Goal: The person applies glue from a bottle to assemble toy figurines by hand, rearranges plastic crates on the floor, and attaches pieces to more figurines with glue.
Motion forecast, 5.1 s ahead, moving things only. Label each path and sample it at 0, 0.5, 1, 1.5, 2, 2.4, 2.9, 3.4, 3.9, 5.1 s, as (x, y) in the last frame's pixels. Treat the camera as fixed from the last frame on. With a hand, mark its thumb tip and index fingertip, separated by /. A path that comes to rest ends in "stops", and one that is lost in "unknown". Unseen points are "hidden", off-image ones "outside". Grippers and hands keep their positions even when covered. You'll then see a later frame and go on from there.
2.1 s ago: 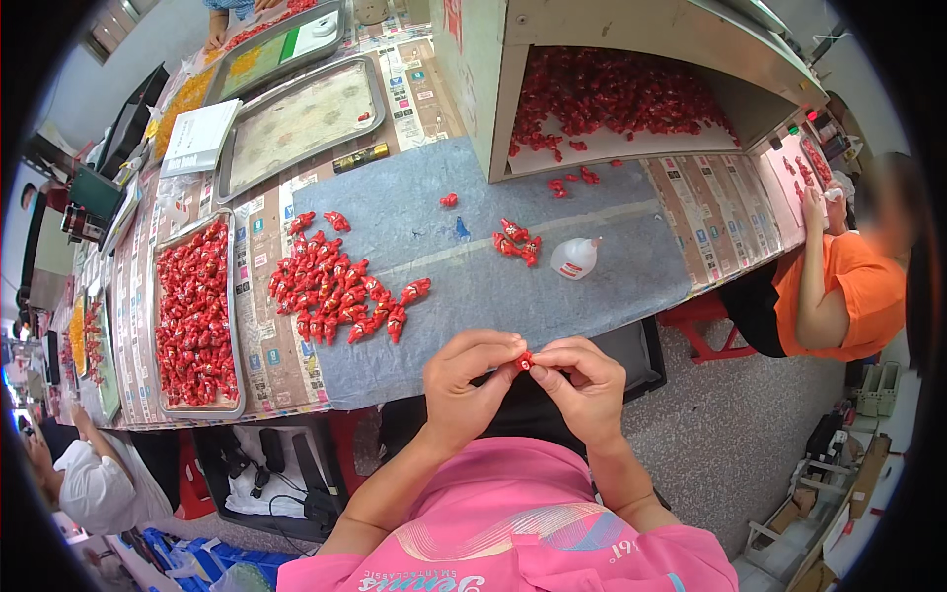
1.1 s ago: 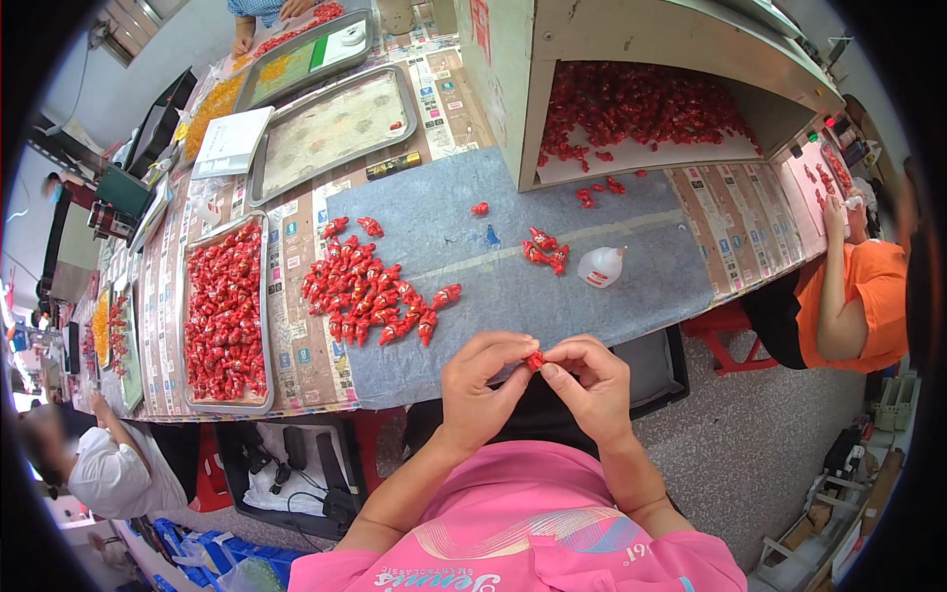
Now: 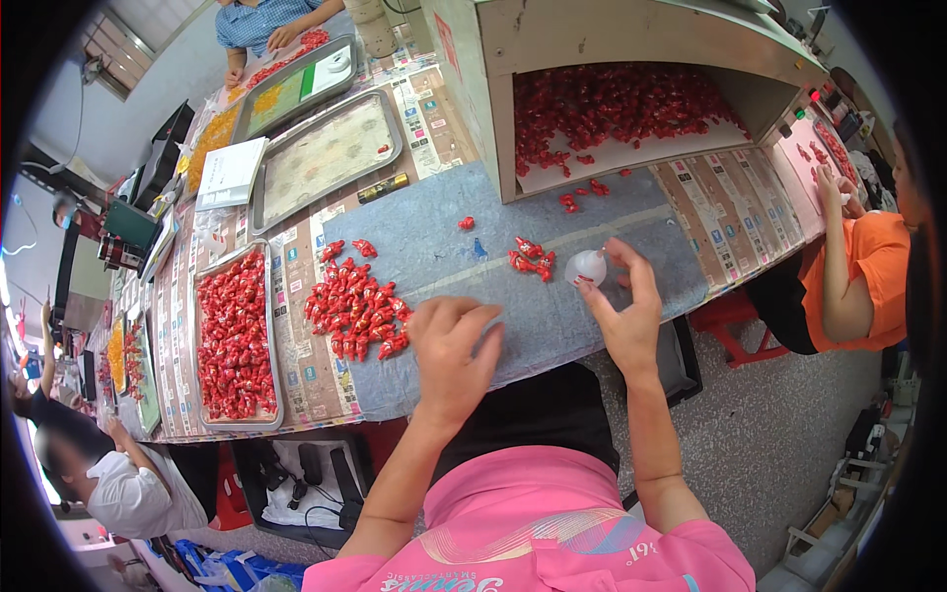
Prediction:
white glue bottle: (586, 268) (603, 270) (596, 323) (583, 348) (577, 368) (616, 360) (604, 380) (599, 379) (599, 378) hidden
red toy figurine: (521, 262) (524, 294) (526, 328) (524, 347) (530, 345) (514, 347) (521, 353) (523, 354) (523, 353) hidden
left hand: (493, 329)/(491, 311) (533, 273)/(537, 265) (533, 330)/(539, 310) (511, 345)/(517, 329) (534, 356)/(538, 328) (515, 360)/(515, 331) (524, 367)/(520, 342) stops
right hand: (592, 285)/(612, 248) (597, 275)/(606, 252) (591, 324)/(596, 288) (577, 352)/(583, 306) (570, 374)/(578, 324) (586, 380)/(626, 336) (578, 394)/(609, 360) stops

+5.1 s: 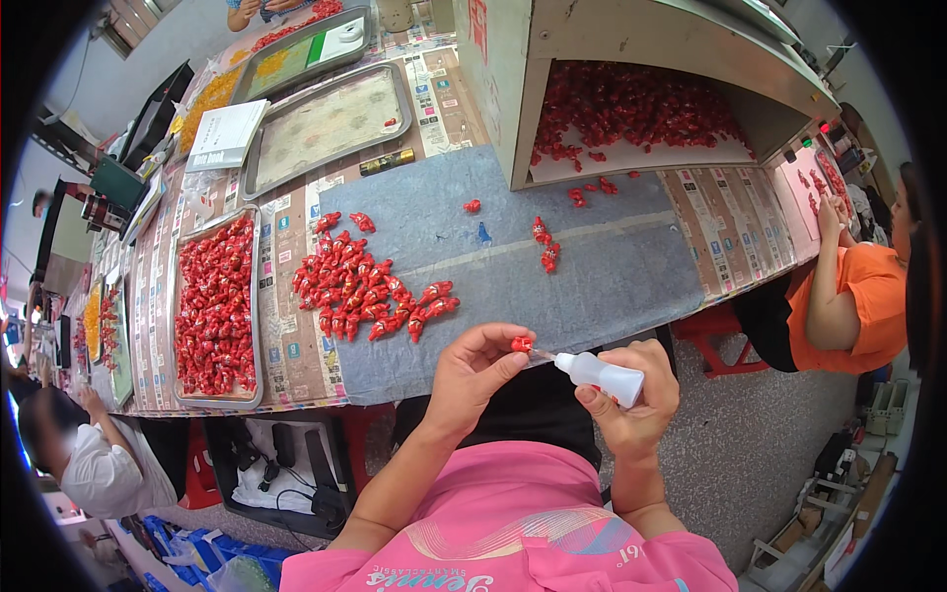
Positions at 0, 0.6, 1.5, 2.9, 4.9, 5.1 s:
white glue bottle: hidden (612, 369) (557, 281) stops
red toy figurine: hidden (526, 342) (513, 342) (536, 366) (548, 378) (548, 378)

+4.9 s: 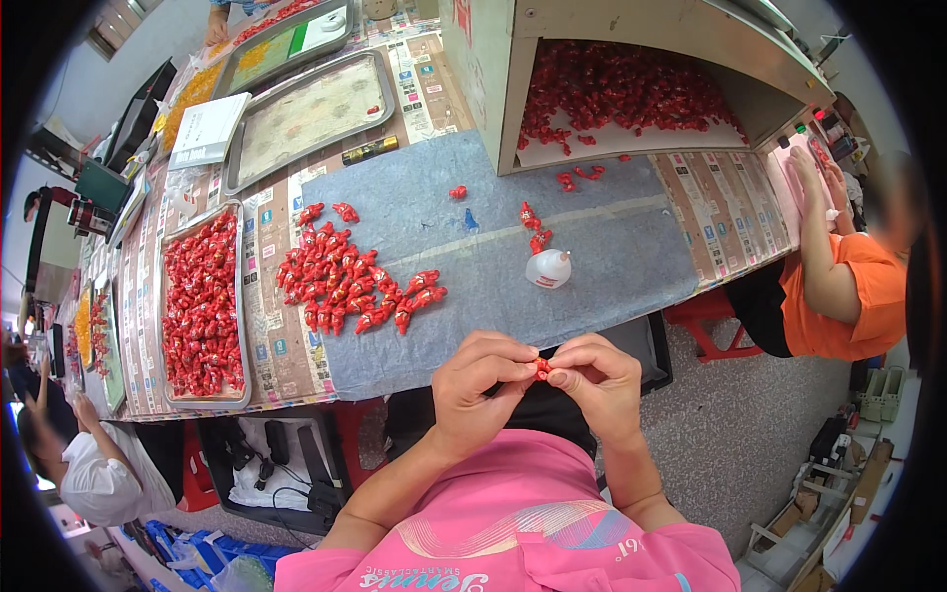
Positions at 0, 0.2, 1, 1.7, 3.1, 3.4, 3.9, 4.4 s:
white glue bottle: (547, 268) (547, 268) (547, 268) (547, 268) (622, 334) (635, 344) (611, 362) (606, 360)
red toy figurine: (540, 369) (540, 368) (537, 366) (434, 300) stops
red toy figurine: (540, 241) (540, 241) (540, 241) (540, 241) (525, 304) (507, 321) (518, 329) hidden
small red figurine piece: (547, 369) (548, 368) (543, 366) (443, 296) stops
left hand: (535, 375)/(531, 371) (534, 375)/(530, 371) (530, 372)/(527, 367) (430, 311)/(429, 290) (527, 309)/(532, 292) (516, 334)/(508, 305) (525, 344)/(517, 319) unknown
right hand: (550, 377)/(551, 364) (550, 377)/(550, 364) (545, 374)/(547, 359) (561, 298)/(581, 265) (600, 344)/(624, 302) (610, 358)/(638, 327) (580, 375)/(616, 342) (576, 372)/(611, 339)

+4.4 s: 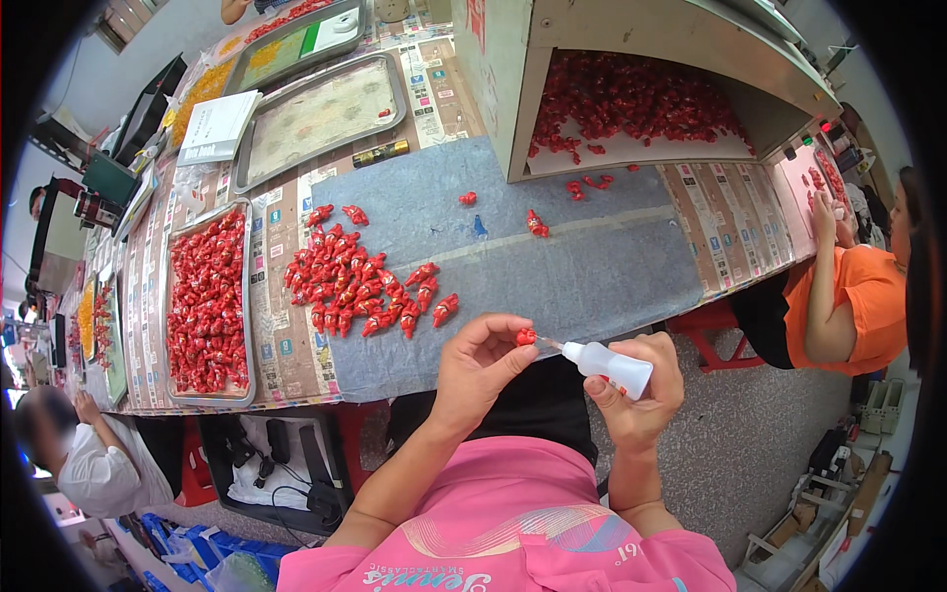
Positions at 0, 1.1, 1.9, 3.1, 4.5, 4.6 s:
white glue bottle: (611, 369) (611, 374) (612, 374) (552, 283) stops
red toy figurine: hidden (527, 339) (528, 338) (513, 340) (530, 363) (531, 363)
right hand: (581, 380)/(616, 348) (583, 382)/(617, 357) (583, 382)/(615, 355) (543, 299)/(558, 270) (550, 371)/(552, 360) (549, 371)/(552, 360)

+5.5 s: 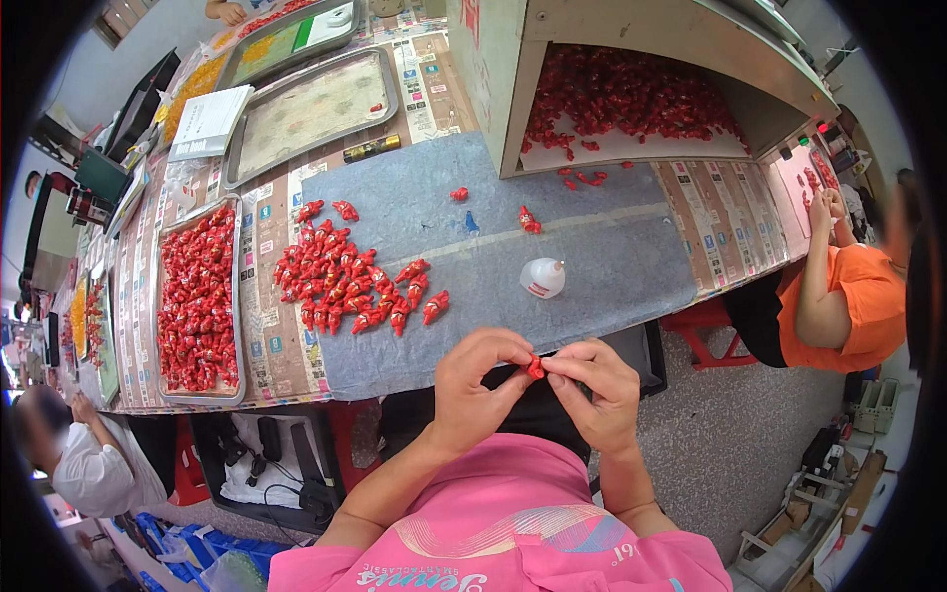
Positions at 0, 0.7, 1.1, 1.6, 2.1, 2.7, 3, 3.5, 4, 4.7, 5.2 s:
red toy figurine: (534, 367) (546, 375) (546, 380) (544, 385) (543, 386) (541, 383) (540, 383) (538, 382) (534, 375) (473, 308) (441, 280)
small red figurine piece: (542, 366) (555, 375) (555, 379) (551, 383) (551, 385) (549, 382) (548, 381) (546, 381) (542, 374) (483, 307) (452, 275)
left hand: (532, 370)/(527, 359) (534, 380)/(536, 372) (529, 387)/(534, 374) (528, 392)/(533, 386) (529, 395)/(531, 389) (525, 391)/(530, 385) (524, 391)/(528, 385) (523, 391)/(527, 385) (518, 383)/(522, 377) (463, 318)/(465, 310) (435, 298)/(429, 283)
right hand: (552, 378)/(551, 362) (560, 380)/(567, 370) (562, 382)/(567, 372) (559, 389)/(566, 385) (557, 391)/(567, 385) (554, 388)/(565, 380) (552, 387)/(563, 379) (551, 385)/(561, 379) (547, 378)/(556, 369) (558, 329)/(566, 304) (528, 298)/(546, 256)

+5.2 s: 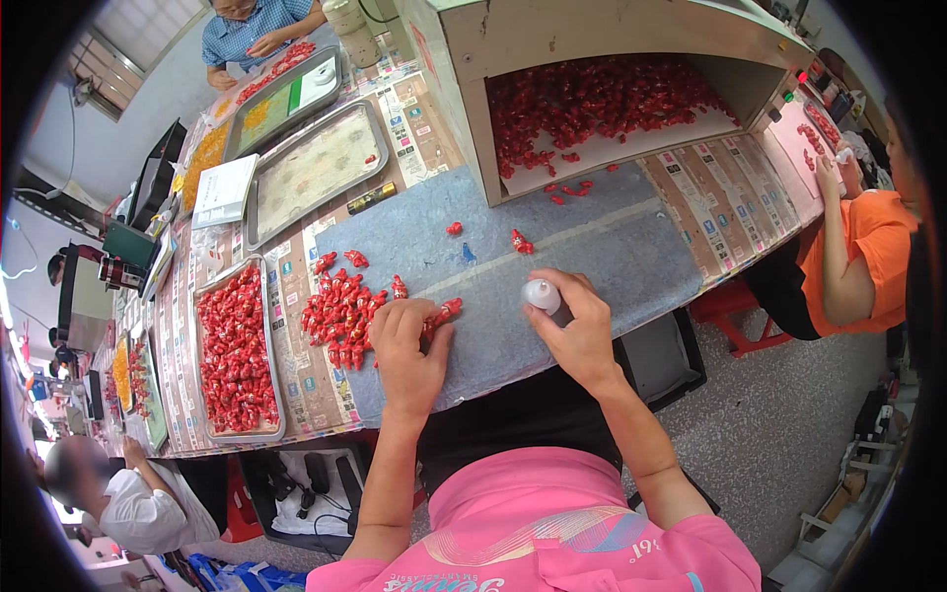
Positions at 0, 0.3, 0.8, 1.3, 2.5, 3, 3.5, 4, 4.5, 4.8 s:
white glue bottle: (542, 296) (602, 313) (605, 339) (627, 363) (593, 376) (593, 383) (593, 382) (600, 370) (535, 289) (523, 285)
red toy figurine: (521, 243) (521, 243) (521, 257) (518, 345) (520, 350) (521, 352) (523, 352) (520, 351) (501, 363) (502, 364)
left hand: (445, 328)/(436, 315) (490, 305)/(492, 286) (512, 266)/(518, 254) (524, 361)/(524, 332) (530, 365)/(524, 338) (529, 368)/(525, 340) (529, 368)/(525, 341) (527, 366)/(523, 338) (504, 378)/(503, 349) (503, 378)/(502, 350)
right hand: (531, 316)/(540, 273) (586, 324)/(596, 287) (588, 347)/(598, 308) (600, 377)/(639, 338) (568, 392)/(601, 358) (573, 392)/(599, 367) (570, 395)/(598, 367) (576, 385)/(606, 354) (528, 303)/(541, 274) (544, 298)/(544, 267)

